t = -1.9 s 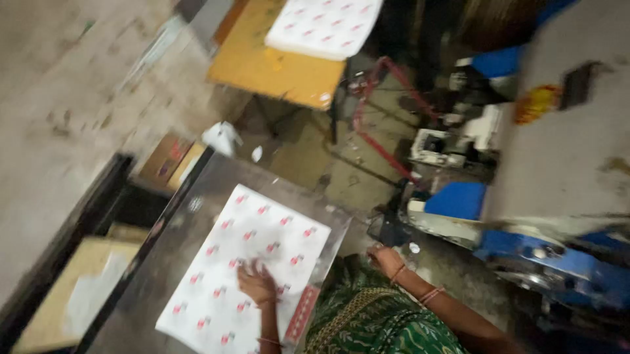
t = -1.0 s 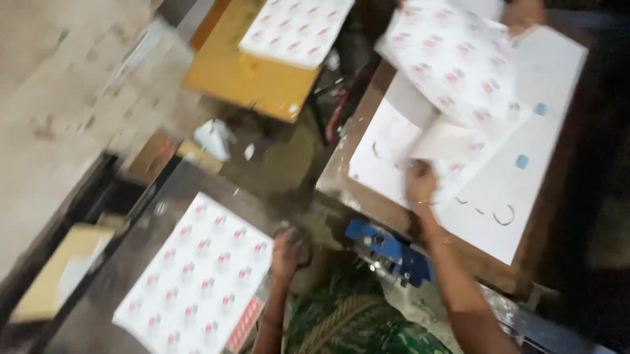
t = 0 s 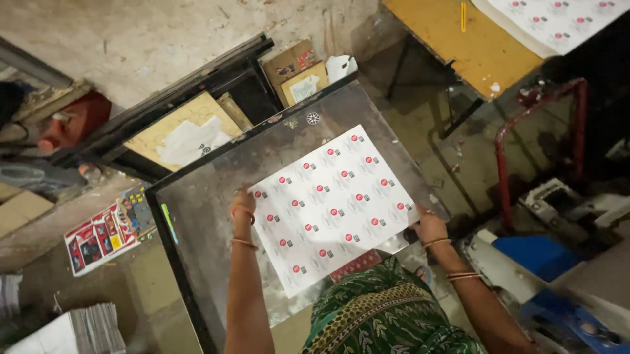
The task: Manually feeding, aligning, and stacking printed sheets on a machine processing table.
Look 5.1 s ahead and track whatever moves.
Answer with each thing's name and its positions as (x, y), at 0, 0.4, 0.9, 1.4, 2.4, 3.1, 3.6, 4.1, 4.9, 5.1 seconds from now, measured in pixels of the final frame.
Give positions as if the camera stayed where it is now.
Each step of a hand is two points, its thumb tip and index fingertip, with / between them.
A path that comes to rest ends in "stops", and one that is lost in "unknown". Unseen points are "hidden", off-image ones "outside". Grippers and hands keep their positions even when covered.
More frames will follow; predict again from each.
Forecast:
white sheet with red printed logos: (330, 208) (329, 210) (417, 220) (417, 220) hidden hidden hidden hidden hidden hidden
white sheet with red printed logos: outside outside outside outside (325, 209) (329, 201) (329, 201) (329, 201) hidden hidden
white sheet with red printed logos: hidden hidden hidden outside hidden hidden outside (528, 193) (334, 212) (339, 209)
left hand: (252, 186)/(249, 182) (256, 192)/(246, 184) (374, 191)/(373, 181) (409, 214)/(408, 204) (247, 221)/(228, 217) (310, 189)/(302, 177) (411, 201)/(407, 189) (428, 213)/(425, 208) (254, 198)/(240, 189) (263, 193)/(259, 186)
right hand: (410, 229)/(416, 205) (414, 211)/(411, 195) outside outside (402, 238)/(399, 201) (445, 239)/(453, 223) outside (442, 218)/(440, 216) (419, 231)/(425, 194) (416, 225)/(423, 199)

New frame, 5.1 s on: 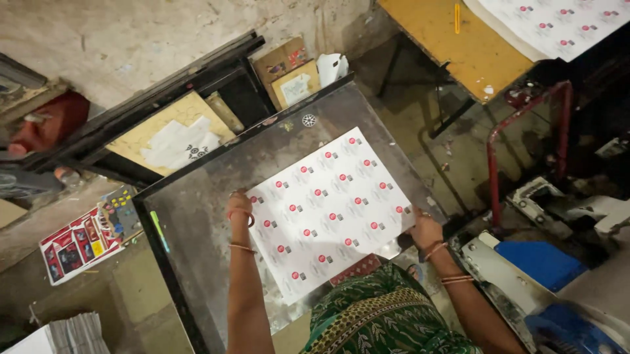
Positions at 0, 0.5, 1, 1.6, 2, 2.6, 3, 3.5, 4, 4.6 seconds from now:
white sheet with red printed logos: hidden hidden outside (456, 180) (320, 202) (334, 185) (337, 185) (336, 186) (321, 185) (321, 185)
left hand: (250, 194)/(246, 186) (341, 205)/(333, 192) (413, 206)/(412, 191) (370, 202)/(367, 198) (257, 222)/(246, 211) (254, 179)/(253, 167) (254, 176)/(251, 165) (257, 181)/(254, 169) (400, 203)/(396, 192) (418, 230)/(434, 223)
right hand: (406, 230)/(414, 204) (446, 246)/(451, 240) outside (406, 245)/(401, 224) (380, 243)/(376, 221) (409, 208)/(415, 181) (411, 207)/(418, 182) (413, 206)/(420, 185) (374, 203)/(372, 188) (416, 211)/(408, 212)

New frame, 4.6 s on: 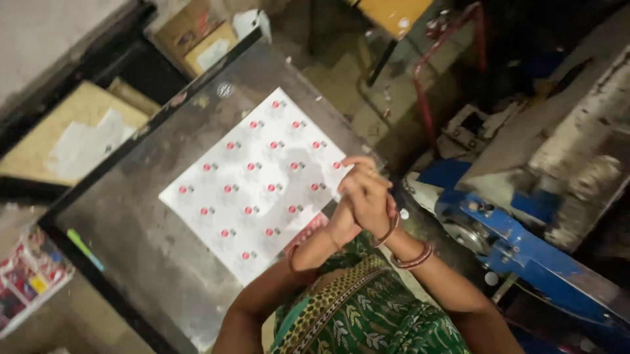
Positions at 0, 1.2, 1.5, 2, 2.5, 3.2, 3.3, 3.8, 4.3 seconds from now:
white sheet with red printed logos: hidden outside outside (393, 139) (279, 199) (274, 188) stops
white sheet with red printed logos: hidden outside outside outside hidden hidden hidden outside (541, 137)
left hand: (366, 197)/(381, 185) (436, 171)/(437, 165) (384, 182)/(383, 177) (302, 182)/(300, 178) (198, 226)/(177, 221) (259, 182)/(248, 171) (307, 181)/(301, 168) (382, 166)/(380, 153) (405, 176)/(392, 163)
right hand: (355, 180)/(348, 183) (622, 208)/outside outside (370, 208)/(364, 193) (364, 213)/(355, 181) (385, 204)/(387, 187) (408, 205)/(407, 196) outside (427, 176)/(423, 167)

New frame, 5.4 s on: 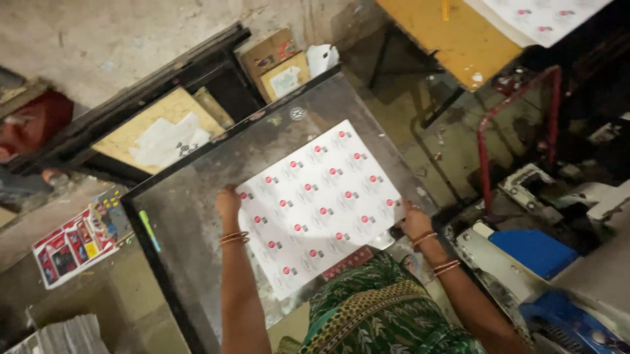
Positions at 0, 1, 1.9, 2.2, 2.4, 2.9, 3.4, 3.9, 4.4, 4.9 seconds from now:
white sheet with red printed logos: (317, 206) (353, 189) hidden hidden hidden hidden hidden hidden hidden hidden
white sheet with red printed logos: hidden outside (319, 203) (322, 205) (324, 204) (327, 197) (327, 197) (327, 197) hidden hidden
white sheet with red printed logos: hidden outside hidden hidden hidden hidden outside (520, 190) (332, 209) (331, 209)
left hand: (238, 189)/(236, 187) (423, 200)/(424, 187) (248, 218)/(242, 216) (235, 196)/(230, 185) (238, 190)/(240, 181) (368, 199)/(367, 188) (423, 200)/(420, 188) (417, 205)/(407, 194) (253, 223)/(247, 219) (244, 192)/(245, 184)
right hand: (398, 225)/(406, 199) outside (378, 239)/(373, 219) (404, 225)/(409, 194) (405, 221)/(413, 198) (455, 247)/(456, 241) outside (424, 226)/(419, 211) (390, 245)/(382, 221) (408, 223)/(414, 200)

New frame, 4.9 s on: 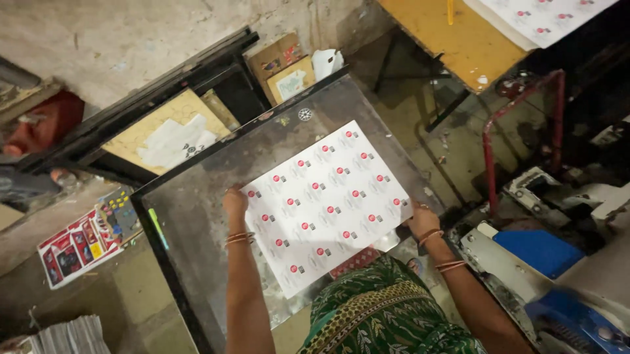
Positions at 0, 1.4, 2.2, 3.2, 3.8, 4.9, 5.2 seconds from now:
white sheet with red printed logos: (325, 206) (341, 203) hidden hidden hidden hidden hidden
white sheet with red printed logos: hidden (600, 193) (332, 200) (613, 202) (613, 202) hidden hidden
white sheet with red printed logos: hidden outside outside outside outside (334, 201) (334, 202)
left hand: (239, 190)/(240, 182) (443, 212)/(435, 198) (240, 199)/(228, 188) (413, 192)/(409, 178) (460, 210)/(454, 193) (252, 184)/(255, 176) (263, 178)/(253, 169)
right hand: (403, 223)/(410, 199) (487, 205)/(486, 203) (410, 225)/(412, 188) outside (554, 201)/(554, 197) (416, 215)/(423, 191) (421, 220)/(429, 201)

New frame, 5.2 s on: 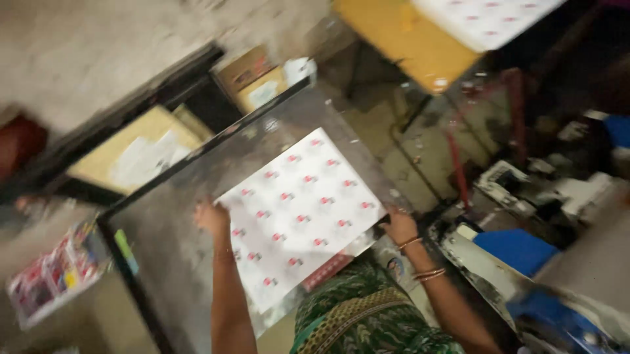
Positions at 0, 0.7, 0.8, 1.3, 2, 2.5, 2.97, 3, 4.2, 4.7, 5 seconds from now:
white sheet with red printed logos: (298, 216) (267, 200) (267, 200) (267, 200) hidden hidden hidden hidden hidden hidden hidden
white sheet with red printed logos: hidden outside outside (415, 171) (298, 217) (293, 200) (293, 200) (293, 200) hidden hidden hidden
white sheet with red printed logos: hidden hidden outside outside outside outside outside outside (290, 215) (297, 209) (280, 210)
left hand: (222, 202)/(210, 194) (367, 198)/(365, 187) (371, 202)/(369, 191) (331, 199)/(328, 205) (210, 215)/(199, 206) (244, 205)/(234, 196) (362, 198)/(361, 185) (365, 197)/(363, 183) (220, 233)/(215, 229) (212, 205)/(215, 195) (249, 197)/(238, 189)
right hand: (382, 225)/(388, 204) outside outside (378, 238)/(370, 217) (382, 224)/(385, 195) (383, 229)/(389, 208) outside outside (357, 237)/(348, 217) (379, 214)/(384, 194) (355, 200)/(355, 183)

